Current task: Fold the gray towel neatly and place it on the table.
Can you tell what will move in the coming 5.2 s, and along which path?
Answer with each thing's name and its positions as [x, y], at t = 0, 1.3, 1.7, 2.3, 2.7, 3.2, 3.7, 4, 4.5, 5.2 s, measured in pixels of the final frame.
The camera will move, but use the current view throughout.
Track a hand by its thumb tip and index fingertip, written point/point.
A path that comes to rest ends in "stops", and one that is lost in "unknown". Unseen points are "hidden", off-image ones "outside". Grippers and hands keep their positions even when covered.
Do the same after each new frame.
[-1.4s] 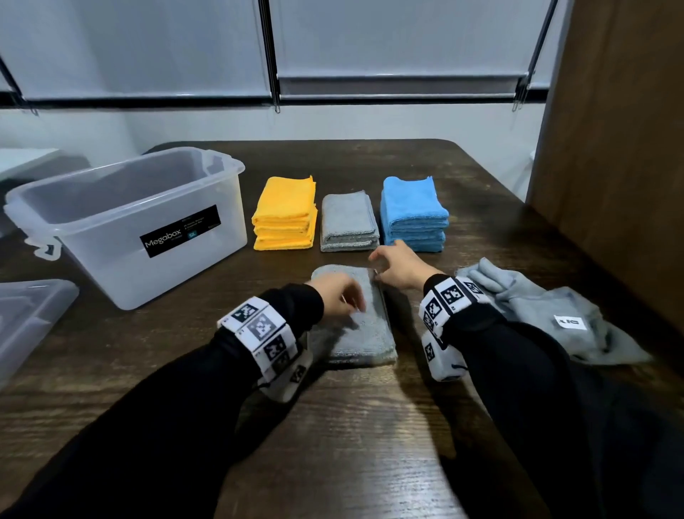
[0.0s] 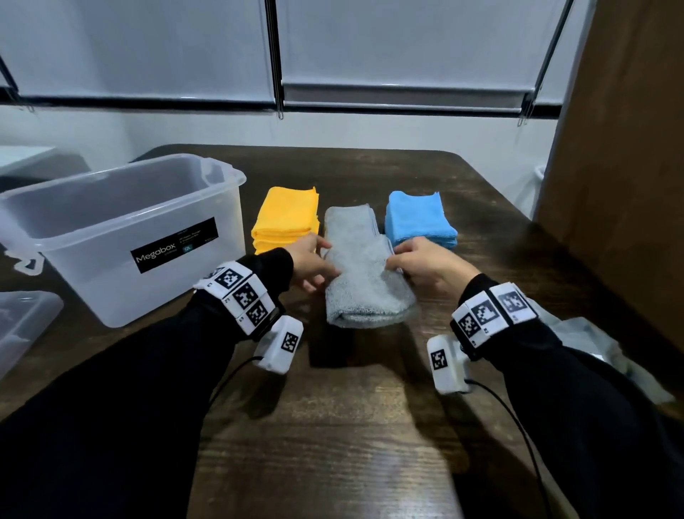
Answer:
gray towel: [364, 284] [352, 207] [353, 222] stops
gray towel: [582, 342] [582, 342] [582, 342] [471, 344] [393, 375] [369, 367] [377, 314] [364, 320] [465, 370] [377, 348]
left hand: [336, 275]/[328, 250] [352, 230]/[353, 220] [432, 264]/[440, 261] [425, 366]/[425, 337] [375, 377]/[374, 358] [386, 342]/[378, 314] [322, 278]/[314, 277] [248, 261]/[265, 261] [154, 221]/[165, 231] [307, 334]/[326, 314]
right hand: [385, 264]/[384, 258] [379, 224]/[372, 215] [473, 245]/[472, 235] [476, 363]/[456, 344] [433, 327]/[411, 308] [405, 291]/[412, 275] [501, 242]/[500, 243] [536, 238]/[525, 241] [592, 234]/[557, 235] [460, 244]/[467, 237]

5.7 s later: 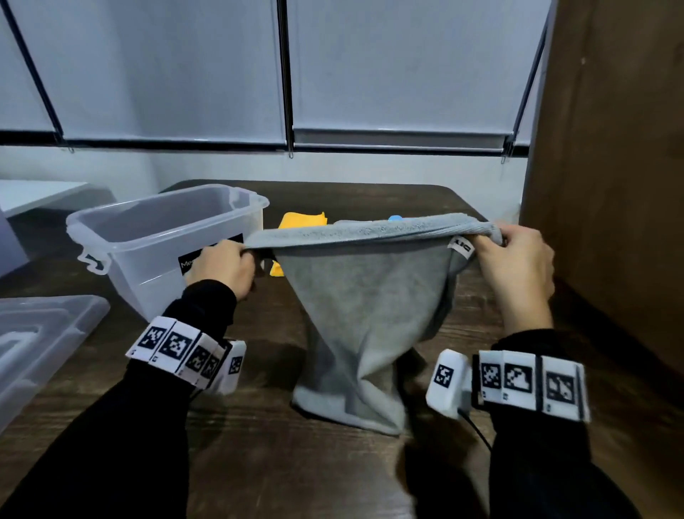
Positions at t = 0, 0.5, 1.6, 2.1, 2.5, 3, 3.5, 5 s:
gray towel: [363, 310] [372, 273] [352, 399] [359, 392] [360, 388] [369, 371] [375, 369] [363, 366]
left hand: [245, 252]/[250, 267] [228, 182]/[252, 213] [277, 282]/[258, 285] [313, 333]/[301, 313] [311, 352]/[306, 317] [369, 305]/[361, 292] [413, 323]/[416, 305] [335, 460]/[336, 448]
right hand: [480, 232]/[478, 244] [548, 199]/[535, 163] [452, 277]/[455, 282] [426, 307]/[440, 310] [435, 316]/[437, 308] [431, 304]/[440, 299] [425, 307]/[438, 300] [408, 500]/[388, 442]

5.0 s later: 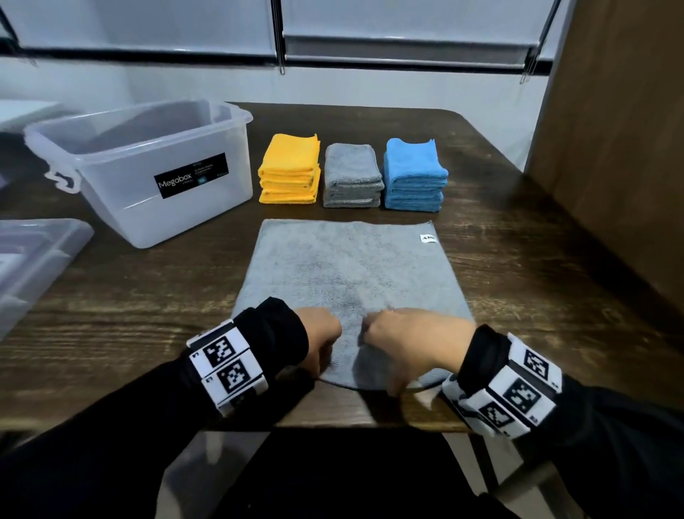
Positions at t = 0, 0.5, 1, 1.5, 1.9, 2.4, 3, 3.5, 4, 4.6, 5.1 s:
gray towel: [351, 289] [350, 269] [351, 278] [356, 304] [354, 284] [356, 283] [353, 284] [354, 282] [358, 276] [360, 265] [362, 263]
left hand: [320, 371]/[321, 361] [322, 323]/[317, 295] [260, 293]/[279, 300] [258, 297]/[268, 306] [267, 246]/[270, 244] [264, 230]/[266, 234] [266, 242]/[262, 228] [284, 233]/[274, 231] [278, 224]/[274, 225] [309, 229]/[296, 214] [300, 238]/[277, 218]
right hand: [386, 404]/[372, 357] [405, 308]/[403, 300] [446, 281]/[438, 285] [466, 304]/[454, 317] [457, 255]/[445, 255] [453, 254]/[457, 252] [443, 248]/[453, 248] [440, 246]/[444, 248] [448, 246]/[445, 244] [425, 235]/[422, 220] [441, 258]/[458, 245]

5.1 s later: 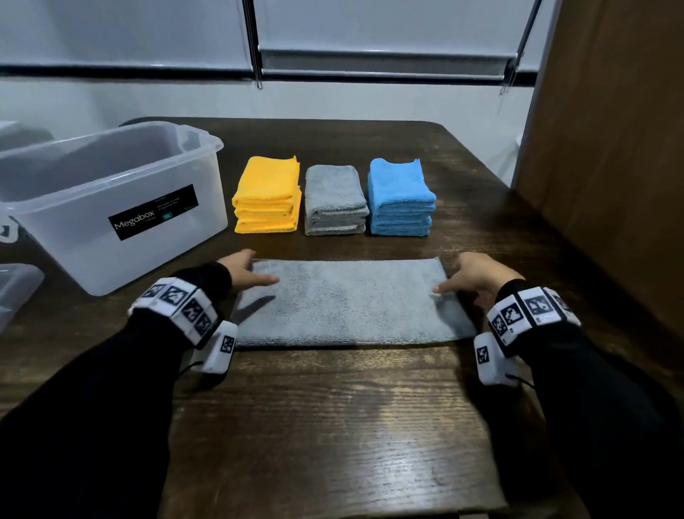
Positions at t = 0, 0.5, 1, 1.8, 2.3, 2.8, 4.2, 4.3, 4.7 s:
gray towel: [348, 301] [337, 302] [307, 303] [306, 304] [346, 297] [352, 296] stops
left hand: [279, 278]/[254, 253] [256, 313]/[239, 309] [244, 304]/[237, 304] [243, 306]/[241, 298] [318, 247]/[318, 243] [380, 333]/[375, 317] [324, 338]/[328, 264] [325, 338]/[329, 265] [324, 291]/[305, 287]
right hand: [434, 293]/[450, 276] [424, 293]/[436, 286] [347, 305]/[353, 298] [331, 332]/[324, 268] [372, 240]/[365, 251] [366, 267]/[378, 261] [382, 337]/[369, 262] [380, 337]/[367, 262] [385, 286]/[400, 286]

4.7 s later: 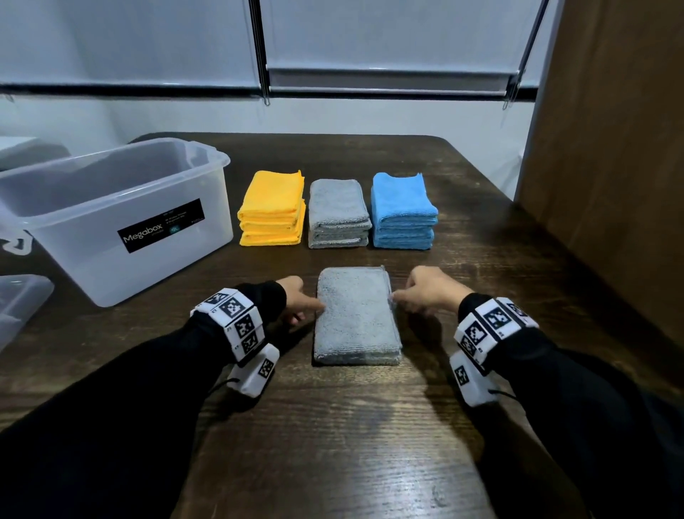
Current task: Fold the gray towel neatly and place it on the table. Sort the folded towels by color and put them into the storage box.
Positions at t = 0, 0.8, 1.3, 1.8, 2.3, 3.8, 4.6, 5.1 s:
gray towel: [356, 314] [341, 157] [337, 191] stops
clear plastic storage box: [115, 218] [115, 218] [115, 218] [115, 218] [113, 209] [321, 279] [347, 286] [352, 289]
left hand: [325, 304]/[307, 300] [324, 158]/[309, 141] [323, 216]/[328, 206] [325, 229]/[322, 229] [177, 176]/[170, 161] [247, 260]/[252, 253] [288, 256]/[261, 221] [234, 236]/[233, 212]
right hand: [386, 300]/[402, 300] [365, 144]/[366, 141] [363, 201]/[358, 196] [355, 214]/[355, 215] [292, 201]/[286, 184] [365, 226]/[380, 201] [410, 255]/[446, 196] [453, 225]/[456, 215]

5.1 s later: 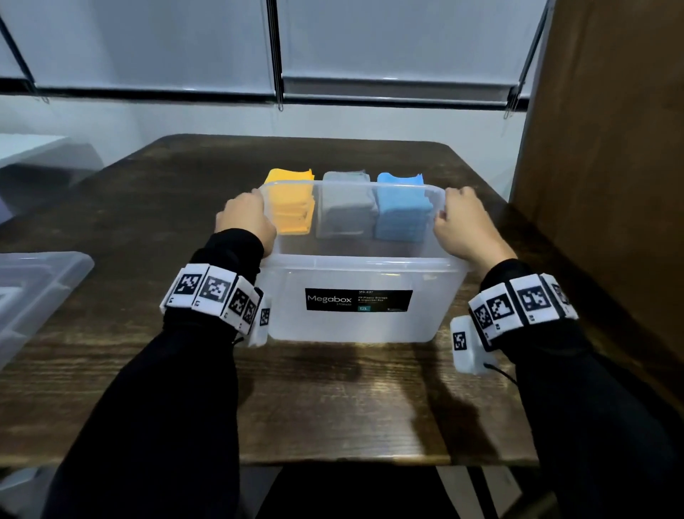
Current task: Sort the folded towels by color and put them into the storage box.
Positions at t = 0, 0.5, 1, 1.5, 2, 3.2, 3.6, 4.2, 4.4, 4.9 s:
clear plastic storage box: [354, 265] [355, 257] [354, 229] [356, 239] [357, 268] [369, 266] stops
stack of blue towels: [403, 207] [403, 207] [403, 207] [403, 207] [403, 207] [403, 207] [402, 209] [403, 209] [399, 208] [409, 169]
left hand: [257, 215]/[256, 197] [277, 211]/[262, 199] [301, 177]/[291, 167] [276, 177]/[276, 161] [280, 179]/[297, 184] [341, 174]/[320, 180] [346, 192]/[332, 201] [343, 197]/[330, 208] [347, 189]/[337, 195] [356, 142]/[342, 157]
right hand: [441, 211]/[445, 204] [429, 213]/[436, 194] [405, 165]/[420, 162] [437, 190]/[424, 161] [418, 180]/[404, 182] [401, 179]/[404, 172] [403, 197]/[415, 191] [399, 198]/[410, 209] [395, 195]/[410, 216] [412, 149]/[413, 164]

